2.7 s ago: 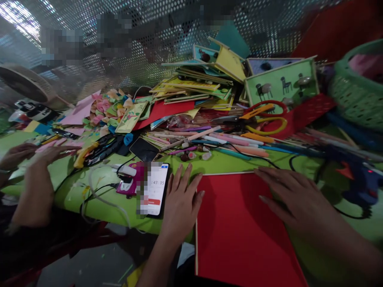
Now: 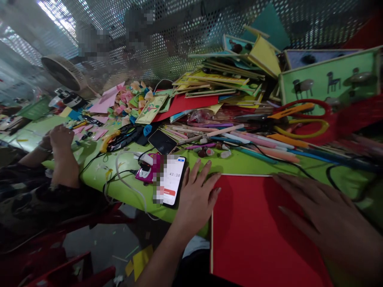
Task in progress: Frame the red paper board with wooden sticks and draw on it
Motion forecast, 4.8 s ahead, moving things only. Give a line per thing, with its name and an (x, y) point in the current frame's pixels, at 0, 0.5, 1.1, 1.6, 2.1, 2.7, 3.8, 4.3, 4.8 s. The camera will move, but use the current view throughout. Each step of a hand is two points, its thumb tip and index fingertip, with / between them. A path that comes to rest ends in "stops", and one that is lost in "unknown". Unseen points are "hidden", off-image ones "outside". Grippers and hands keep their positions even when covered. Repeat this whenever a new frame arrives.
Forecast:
left hand: (215, 187)/(220, 174) (216, 188)/(222, 173) (217, 188)/(221, 173) (216, 188)/(220, 172) (213, 185)/(215, 170) (212, 186)/(216, 174) (215, 197)/(218, 189) (223, 212)/(223, 201) (223, 211)/(223, 198)
right hand: (282, 208)/(273, 178) (282, 208)/(275, 177) (281, 206)/(276, 175) (284, 207)/(276, 176) (282, 207)/(275, 177) (282, 208)/(275, 177) (287, 206)/(278, 179) (239, 200)/(230, 177) (240, 203)/(230, 177)

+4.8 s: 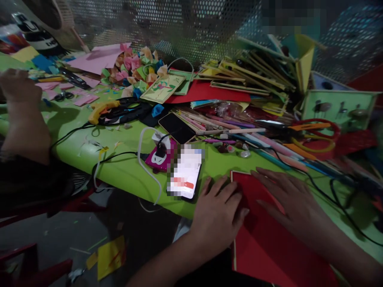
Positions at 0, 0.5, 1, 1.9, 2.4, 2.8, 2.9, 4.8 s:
red paper board with wooden stick edges: (272, 235) (270, 225) (276, 222) (282, 212) (278, 209) (278, 209) (278, 209) hidden
left hand: (247, 208)/(245, 195) (241, 205)/(245, 195) (247, 249)/(255, 235) (245, 206)/(246, 184) (249, 211)/(250, 188) (241, 206)/(249, 188) (233, 201)/(249, 187) unknown
right hand: (259, 201)/(252, 175) (286, 260)/(283, 229) (277, 229)/(274, 199) (314, 212)/(303, 194) (322, 206)/(314, 194) (318, 207)/(308, 197) (315, 208)/(305, 198) (334, 167)/(321, 164)

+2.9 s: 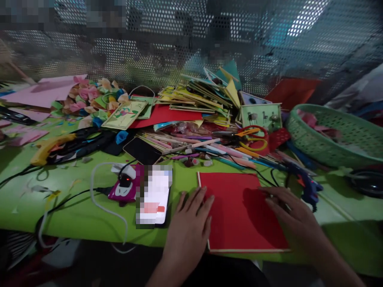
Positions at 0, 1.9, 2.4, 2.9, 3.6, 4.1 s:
red paper board with wooden stick edges: (238, 210) hidden hidden (231, 229) stops
right hand: (267, 199)/(260, 192) (268, 163)/(262, 161) unknown

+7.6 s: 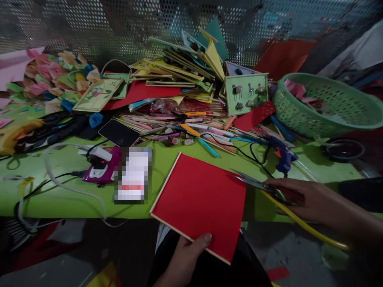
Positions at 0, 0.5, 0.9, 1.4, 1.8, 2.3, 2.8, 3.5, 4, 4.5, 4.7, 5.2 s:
red paper board with wooden stick edges: (202, 204) (202, 203) (202, 205) (202, 204) (201, 204) (202, 205) (204, 205) (205, 207) (206, 208) (206, 207) (206, 207) (208, 210)
large scissors with red and yellow handles: (276, 193) (275, 192) (274, 192) (273, 193) (272, 193) (269, 193) (275, 195) (269, 193) (267, 193) stops
left hand: (208, 231)/(204, 222) (208, 231)/(204, 218) (209, 230)/(205, 218) (209, 231)/(204, 217) (210, 231)/(205, 218) (210, 232)/(206, 217) (209, 232)/(207, 219) (213, 235)/(212, 223) (214, 236)/(213, 227) (214, 235)/(213, 226) (213, 235)/(213, 226) (213, 239)/(213, 228)
right hand: (275, 203)/(263, 184) (274, 203)/(263, 183) (275, 203)/(262, 184) (276, 201)/(261, 184) (274, 200)/(261, 186) (272, 199)/(260, 184) (276, 203)/(264, 186) (269, 201)/(259, 186) stops

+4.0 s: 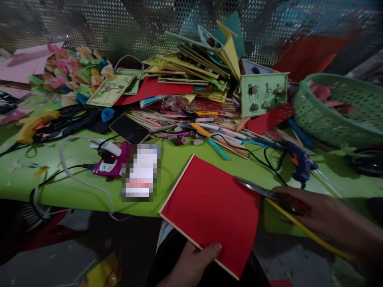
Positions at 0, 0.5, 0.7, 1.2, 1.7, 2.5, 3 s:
left hand: (222, 242)/(220, 232) (221, 242)/(219, 231) (221, 242)/(219, 231) (221, 245)/(219, 233) (223, 248)/(221, 234) (223, 250)/(220, 229) (224, 253)/(222, 228)

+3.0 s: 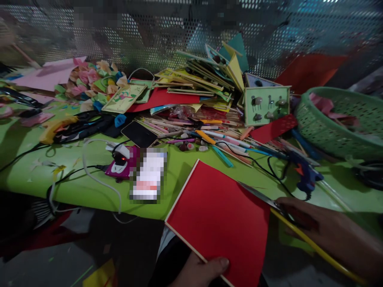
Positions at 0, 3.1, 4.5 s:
large scissors with red and yellow handles: (284, 214) hidden (296, 217)
left hand: (228, 259)/(226, 235) (222, 251)/(225, 234) (225, 253)/(222, 240)

